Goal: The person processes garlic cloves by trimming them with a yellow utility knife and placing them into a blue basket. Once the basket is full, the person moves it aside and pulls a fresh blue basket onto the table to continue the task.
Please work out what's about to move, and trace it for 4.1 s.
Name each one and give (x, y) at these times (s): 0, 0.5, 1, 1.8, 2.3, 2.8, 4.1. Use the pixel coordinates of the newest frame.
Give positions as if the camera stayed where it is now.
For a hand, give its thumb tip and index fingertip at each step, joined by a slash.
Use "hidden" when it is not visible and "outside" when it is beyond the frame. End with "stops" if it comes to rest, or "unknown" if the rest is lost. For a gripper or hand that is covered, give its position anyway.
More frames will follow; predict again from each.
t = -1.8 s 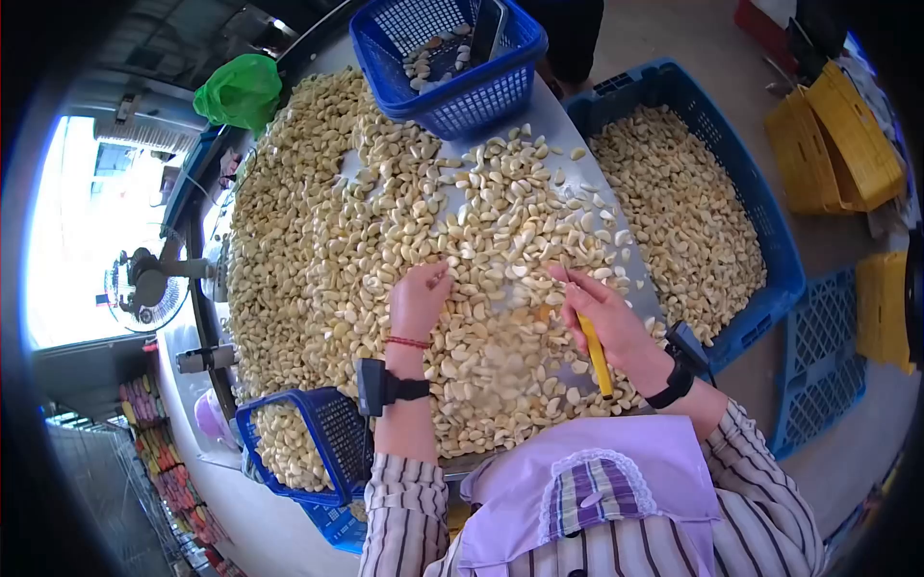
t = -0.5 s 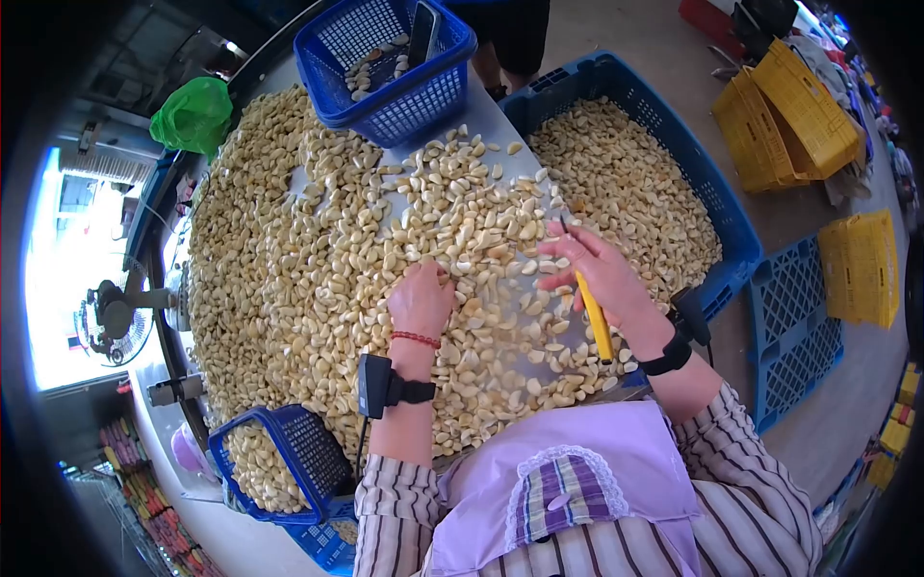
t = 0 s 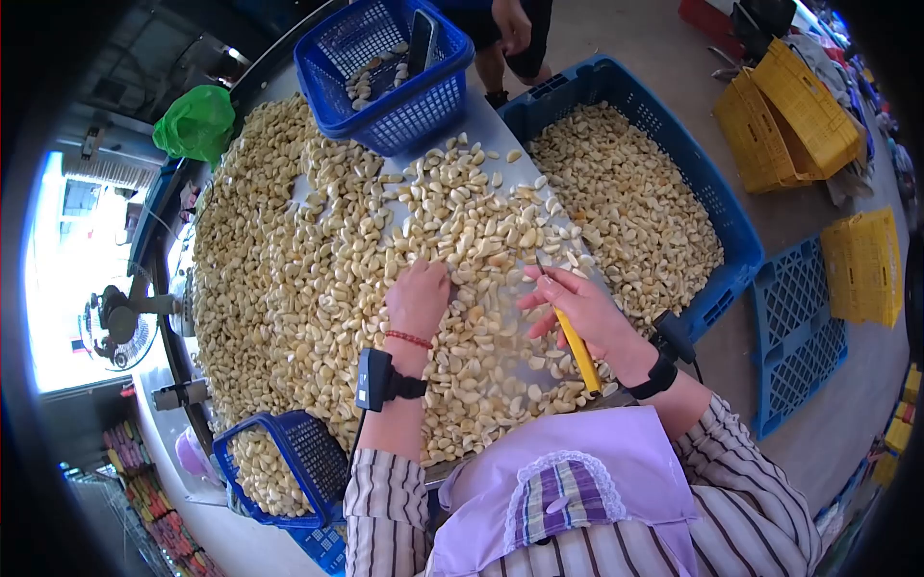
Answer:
yellow utility knife: (573, 342) (566, 346) (572, 335) (587, 336) (566, 341) (569, 291) (653, 224)
handful of garlic cloves: hidden hidden hidden hidden (499, 305) (448, 351) hidden
left hand: (448, 279)/(440, 272) (288, 356)/(300, 360) (249, 463)/(227, 467) (492, 289)/(487, 279) (494, 312)/(489, 305) (414, 348)/(433, 352) (464, 237)/(455, 231)
right hand: (544, 281)/(529, 276) (536, 284)/(520, 283) (570, 261)/(536, 275) (586, 266)/(551, 277) (537, 314)/(522, 284) (557, 294)/(554, 255) (626, 185)/(630, 171)

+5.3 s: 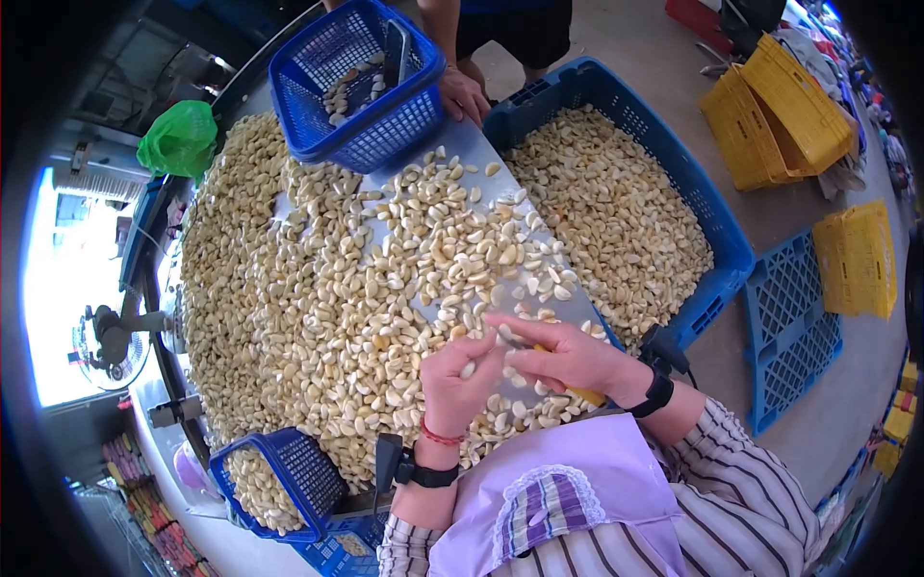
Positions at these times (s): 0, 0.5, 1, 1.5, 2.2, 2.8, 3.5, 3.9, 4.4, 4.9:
yellow utility knife: (566, 375) (571, 369) (561, 366) (547, 372) (514, 394) (527, 368) (513, 381) (516, 361) stops
handful of garlic cloves: (484, 353) (403, 309) (394, 308) (404, 334) (422, 380) (438, 353) (455, 325) (335, 322) (356, 323) (378, 324)
left hand: (497, 356)/(493, 343) (392, 279)/(403, 287) (376, 296)/(388, 295) (383, 270)/(374, 266) (418, 379)/(431, 380) (396, 286)/(392, 273) (459, 330)/(459, 325) (310, 308)/(324, 311) (319, 253)/(318, 249) (317, 258)/(312, 244)
right hand: (514, 360)/(493, 321) (530, 323)/(509, 299) (528, 319)/(507, 305) (505, 322)/(485, 311) (460, 363)/(443, 337) (487, 321)/(467, 300) (468, 335)/(456, 305) (484, 311)/(465, 300) stops

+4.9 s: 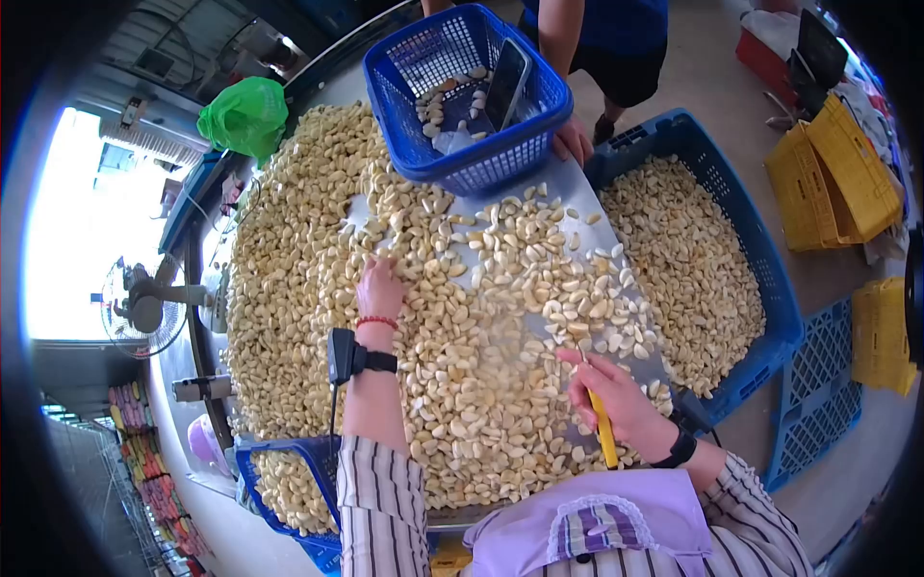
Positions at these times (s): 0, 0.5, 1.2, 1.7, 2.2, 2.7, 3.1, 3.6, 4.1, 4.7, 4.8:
yellow utility knife: (601, 418) (572, 423) (592, 478) (598, 461) (615, 437) (615, 446) (590, 449) (656, 415) (653, 415) (642, 418) (639, 419)
handful of garlic cloves: (475, 367) (500, 371) (529, 435) (363, 482) hidden hidden hidden hidden hidden hidden hidden
handful of garlic cloves: hidden hidden hidden hidden hidden hidden (549, 415) (550, 340) (522, 344) (487, 350) (472, 316)
left hand: (396, 274)/(392, 259) (496, 386)/(495, 367) (522, 455)/(525, 433) (363, 488)/(358, 474) (299, 456)/(277, 446) (511, 370)/(509, 360) (542, 425)/(530, 421) (543, 349)/(540, 332) (504, 329)/(511, 329) (458, 339)/(469, 343) (455, 304)/(461, 306)
right hand: (582, 370)/(561, 357) (546, 428)/(545, 360) (549, 455)/(533, 405) (566, 422)/(547, 390) (596, 387)/(576, 365) (594, 399)/(579, 377) (562, 454)/(547, 400) (649, 363)/(632, 335) (654, 352)/(631, 338) (634, 363)/(613, 350) (630, 364)/(609, 353)

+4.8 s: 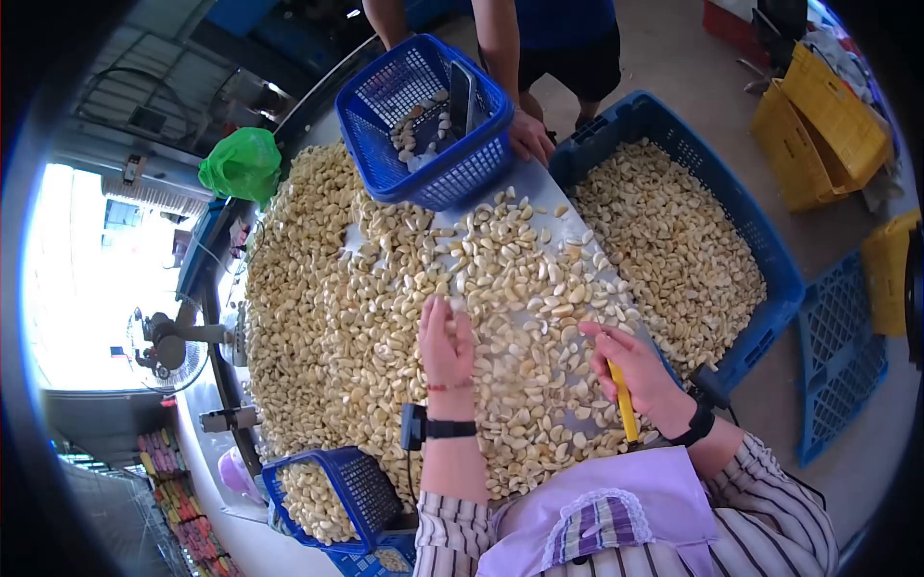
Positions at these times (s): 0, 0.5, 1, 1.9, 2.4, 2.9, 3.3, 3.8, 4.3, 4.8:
yellow utility knife: (621, 392) (624, 389) (617, 383) (605, 374) (604, 362) (602, 365) (599, 368) (597, 373) (585, 343) (574, 371)
handful of garlic cloves: (453, 314) hidden hidden (566, 323) (506, 303) (455, 286) (422, 275) (442, 282) (467, 290) (530, 326)
left hand: (436, 306)/(443, 307) (504, 262)/(510, 248) (548, 235)/(539, 228) (556, 328)/(550, 326) (502, 269)/(496, 263) (479, 250)/(468, 249) (405, 254)/(418, 255) (434, 243)/(421, 246) (451, 281)/(458, 280) (521, 335)/(512, 340)
right hand: (601, 339)/(583, 332) (605, 333)/(586, 326) (599, 338)/(580, 330) (578, 338)/(557, 306) (583, 320)/(564, 303) (577, 327)/(559, 311) (575, 326)/(556, 315) (570, 331)/(553, 321) (555, 335)/(547, 298) (539, 357)/(525, 316)

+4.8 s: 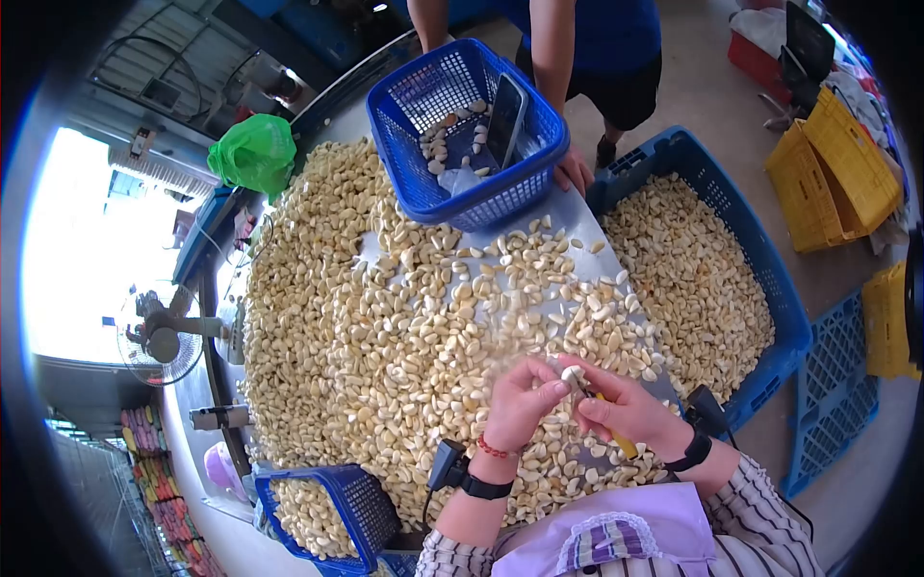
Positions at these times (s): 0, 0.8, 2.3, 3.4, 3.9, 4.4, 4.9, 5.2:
yellow utility knife: (612, 423) (621, 415) (594, 443) (589, 462) (592, 487) (585, 495) (607, 455) (606, 462)
handful of garlic cloves: (572, 375) hidden hidden (551, 438) (543, 437) (494, 477) hidden hidden
left hand: (562, 384)/(551, 387) (394, 306)/(393, 303) (373, 293)/(369, 291) (538, 448)/(539, 436) (534, 461)/(527, 450) (476, 482)/(481, 466) (294, 514)/(276, 510) (403, 424)/(393, 412)
right hand: (580, 408)/(565, 363) (602, 369)/(581, 353) (568, 411)/(553, 398) (559, 473)/(559, 406) (555, 484)/(534, 434) (548, 475)/(524, 444) (585, 418)/(565, 393) (582, 420)/(561, 402)

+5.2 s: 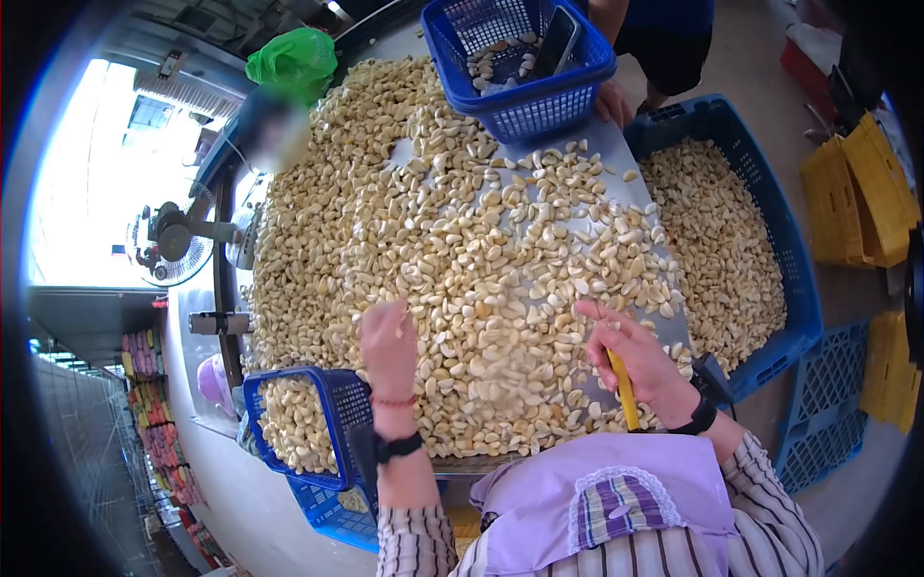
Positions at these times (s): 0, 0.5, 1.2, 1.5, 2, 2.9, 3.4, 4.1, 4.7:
yellow utility knife: (621, 381) (618, 383) (654, 365) (693, 356) (697, 347) (687, 354) (683, 352) (672, 357) (656, 366)
left hand: (411, 317)/(403, 302) (459, 312)/(452, 306) (526, 295)/(534, 281) (638, 319)/(647, 302) (596, 227)/(582, 231) (590, 275)/(580, 271) (608, 286)/(606, 274) (536, 287)/(530, 274) (487, 258)/(484, 243)
right hand: (602, 326)/(582, 309) (592, 343)/(576, 318) (640, 309)/(621, 283) (700, 295)/(678, 276) (705, 286)/(680, 271) (695, 292)/(671, 282) (689, 289)/(666, 281) (676, 293)/(652, 287) (654, 304)/(632, 300)

